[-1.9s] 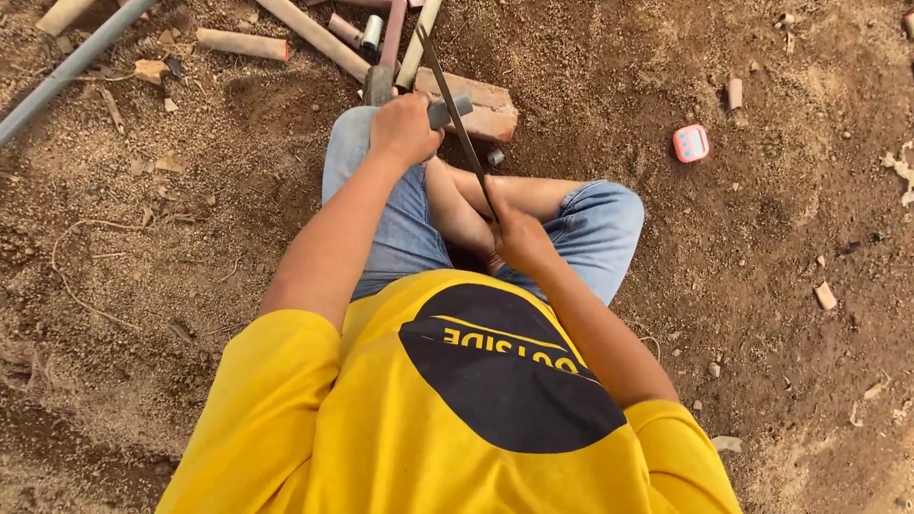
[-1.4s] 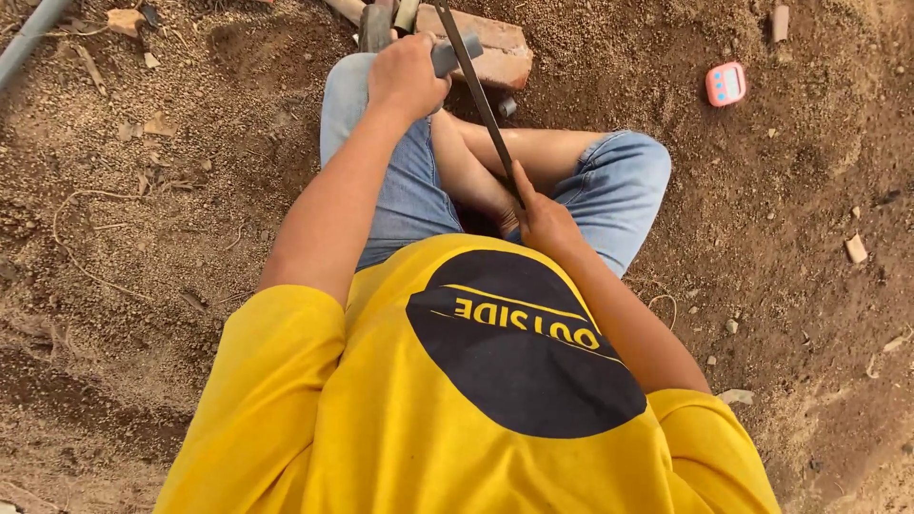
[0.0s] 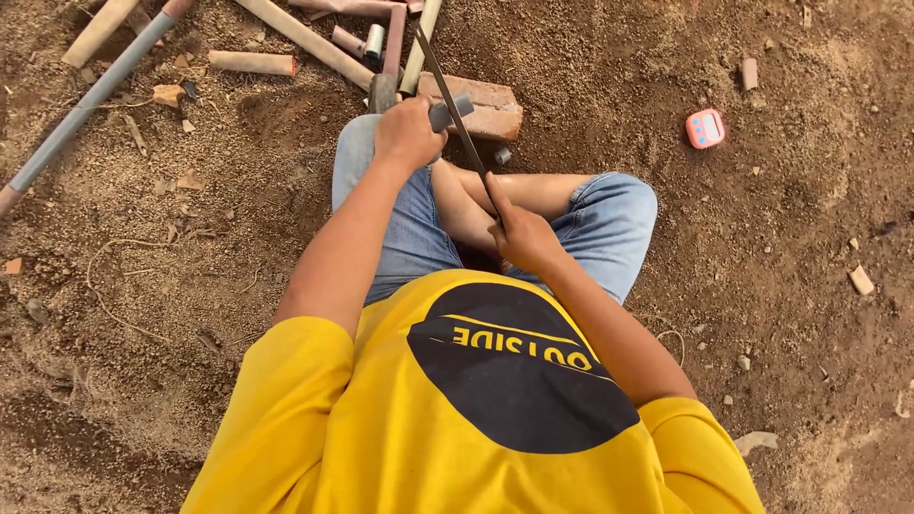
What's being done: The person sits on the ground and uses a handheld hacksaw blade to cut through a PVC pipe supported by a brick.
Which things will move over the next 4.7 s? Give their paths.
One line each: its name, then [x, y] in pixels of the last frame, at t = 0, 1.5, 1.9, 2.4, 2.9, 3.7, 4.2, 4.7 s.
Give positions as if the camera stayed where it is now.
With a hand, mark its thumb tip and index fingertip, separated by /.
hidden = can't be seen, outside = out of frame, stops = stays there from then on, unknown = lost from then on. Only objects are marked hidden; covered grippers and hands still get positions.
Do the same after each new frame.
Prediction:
hacksaw blade: [457, 121] [447, 98] [448, 100] [471, 143] [470, 139] [465, 131] [461, 125] [443, 93]
right hand: [497, 231]/[492, 175] [494, 224]/[488, 169] [494, 210]/[486, 159] [517, 244]/[513, 194] [512, 240]/[510, 188] [512, 235]/[504, 184] [503, 231]/[499, 183] [486, 211]/[479, 157]

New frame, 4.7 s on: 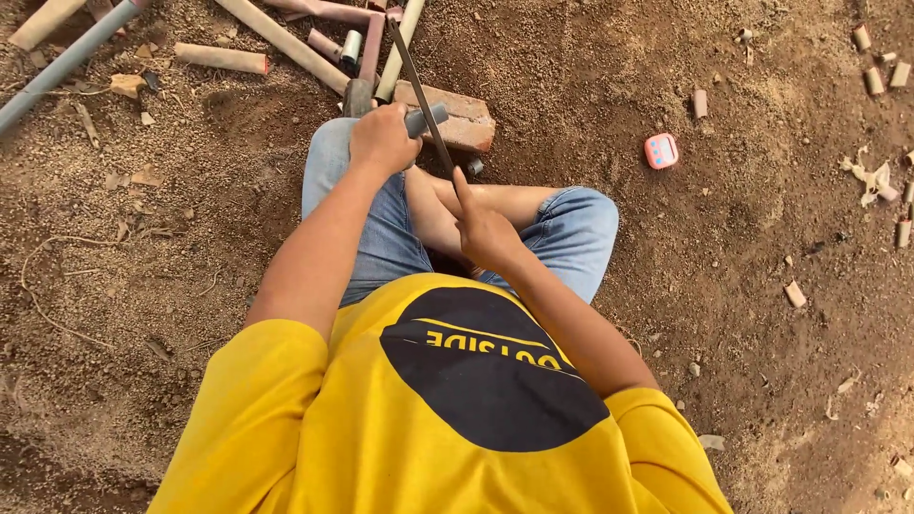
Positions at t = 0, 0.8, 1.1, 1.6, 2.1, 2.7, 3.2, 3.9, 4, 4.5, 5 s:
hacksaw blade: [424, 104] [449, 151] [423, 98] [434, 117] [451, 155] [448, 152] [433, 122] [441, 140] [445, 147] [445, 150] [433, 112]
right hand: [463, 221]/[458, 169] [483, 258]/[488, 206] [461, 216]/[459, 161] [475, 221]/[465, 173] [488, 247]/[485, 204] [486, 251]/[482, 207] [473, 228]/[469, 183] [476, 242]/[477, 192] [479, 246]/[481, 198] [479, 250]/[477, 197] [463, 233]/[468, 175]

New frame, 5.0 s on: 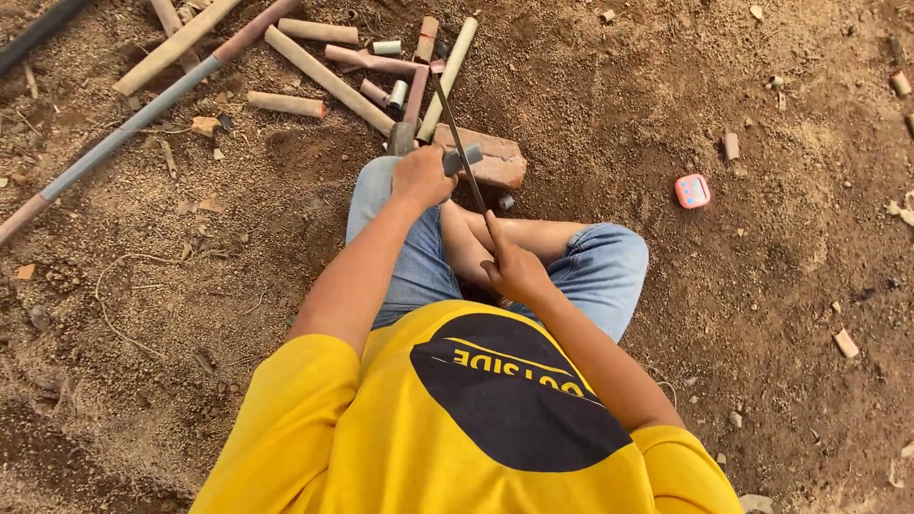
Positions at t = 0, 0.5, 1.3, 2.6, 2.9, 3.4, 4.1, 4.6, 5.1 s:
hacksaw blade: [463, 154] [458, 142] [463, 149] [465, 151] [475, 176] [477, 186] [476, 181] [471, 176] [458, 147]
right hand: [489, 265]/[494, 210] [484, 254]/[489, 199] [488, 261]/[495, 207] [490, 259]/[497, 206] [503, 278]/[507, 226] [503, 283]/[508, 233] [502, 282]/[508, 232] [498, 281]/[506, 230] [484, 260]/[491, 205]

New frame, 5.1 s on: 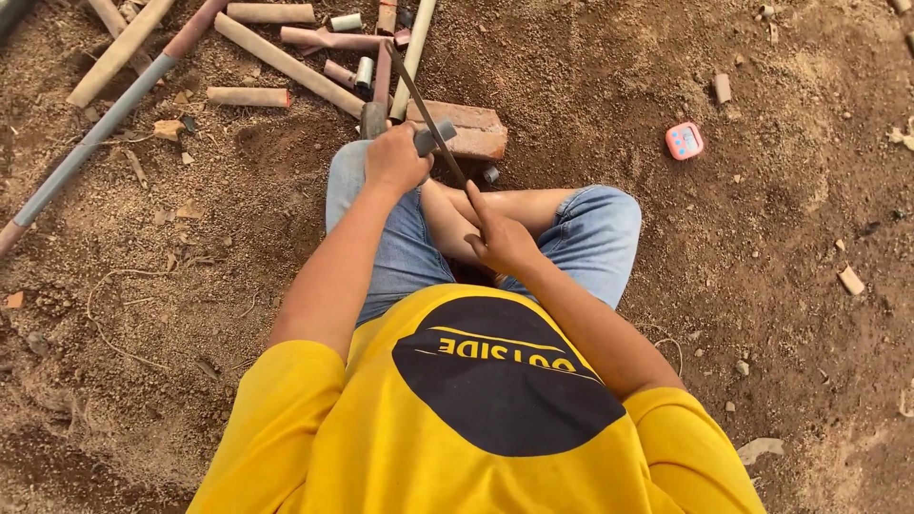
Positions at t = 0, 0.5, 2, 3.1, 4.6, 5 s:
gray PVC pipe with elbow fitting: [426, 140] [429, 139] [422, 114] [415, 159] [421, 150] [420, 148]
hacksaw blade: [430, 123] [442, 137] [485, 189] [436, 165] [449, 166] [445, 157]
left hand: [422, 153]/[414, 139] [432, 152]/[418, 142] [437, 124]/[418, 107] [422, 174]/[422, 159] [434, 169]/[428, 156] [434, 166]/[430, 151]
right hand: [471, 239]/[472, 181] [480, 238]/[479, 185] [521, 266]/[524, 227] [489, 252]/[484, 214] [501, 257]/[490, 213] [494, 254]/[484, 212]

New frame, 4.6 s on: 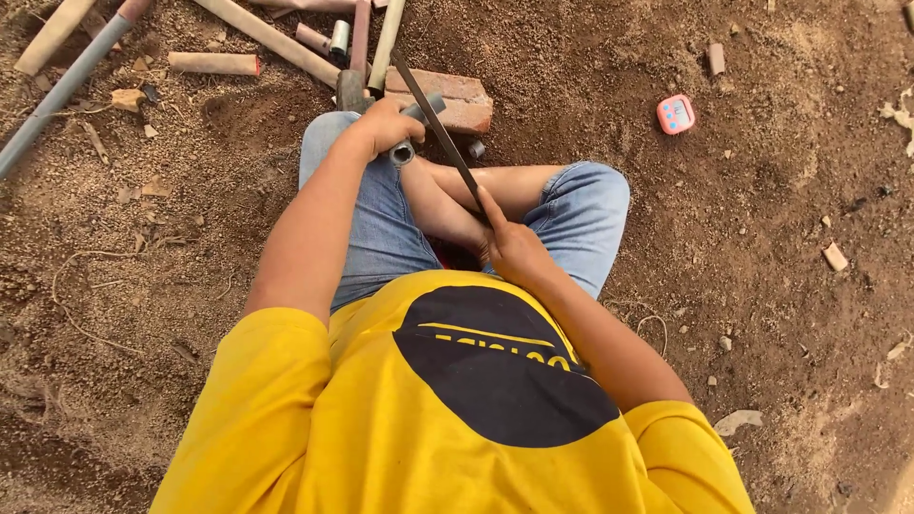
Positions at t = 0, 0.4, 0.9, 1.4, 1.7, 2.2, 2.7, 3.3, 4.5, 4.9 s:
gray PVC pipe with elbow fitting: [410, 120] [410, 117] [412, 118] [414, 119] [416, 117] [415, 108] [411, 106] [412, 110] [422, 120] [428, 126]
hacksaw blade: [441, 136] [437, 126] [427, 103] [417, 83] [449, 135] [442, 115] [426, 87] [424, 89] [444, 124] [438, 102]
left hand: [424, 140]/[418, 126] [424, 136]/[419, 121] [427, 135]/[423, 121] [425, 139]/[419, 121] [425, 136]/[420, 122] [422, 123]/[425, 114] [420, 121]/[423, 111] [426, 128]/[421, 110] [435, 138]/[427, 116] [434, 144]/[429, 125]
right hand: [494, 231]/[483, 186] [487, 229]/[477, 185] [475, 207]/[465, 160] [469, 195]/[456, 145] [501, 232]/[493, 185] [486, 221]/[484, 174] [475, 196]/[469, 147] [475, 195]/[467, 148] [489, 218]/[483, 174] [481, 207]/[474, 160]

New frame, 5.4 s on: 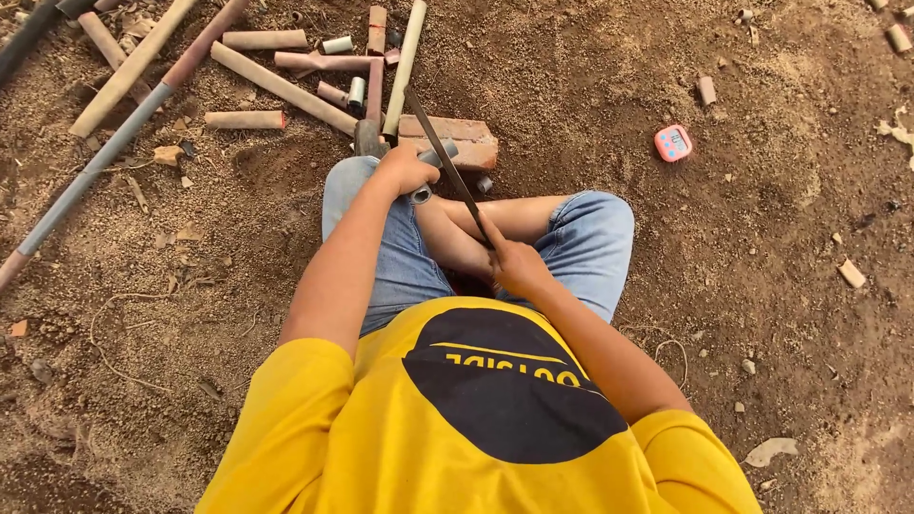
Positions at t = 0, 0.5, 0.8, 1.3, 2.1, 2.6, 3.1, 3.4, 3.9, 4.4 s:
gray PVC pipe with elbow fitting: [426, 163] [423, 158] [427, 162] [429, 166] [412, 145] [415, 153] [421, 158] [417, 153] [416, 151] [418, 145]
hacksaw blade: [448, 166] [451, 176] [438, 146] [437, 145] [436, 151] [425, 132] [431, 142] [452, 174] [457, 174] [449, 160]
left hand: [431, 178]/[428, 162] [428, 174]/[424, 163] [434, 178]/[431, 169] [432, 182]/[429, 169] [427, 160]/[420, 148] [426, 168]/[419, 155] [429, 174]/[424, 165] [431, 169]/[425, 153] [424, 160]/[425, 158] [432, 161]/[428, 146]
right hand: [495, 254]/[482, 211] [500, 268]/[487, 225] [487, 248]/[473, 201] [486, 243]/[472, 197] [488, 250]/[476, 208] [481, 236]/[466, 192] [481, 242]/[469, 196] [501, 265]/[490, 222] [504, 260]/[493, 219] [496, 251]/[486, 214]

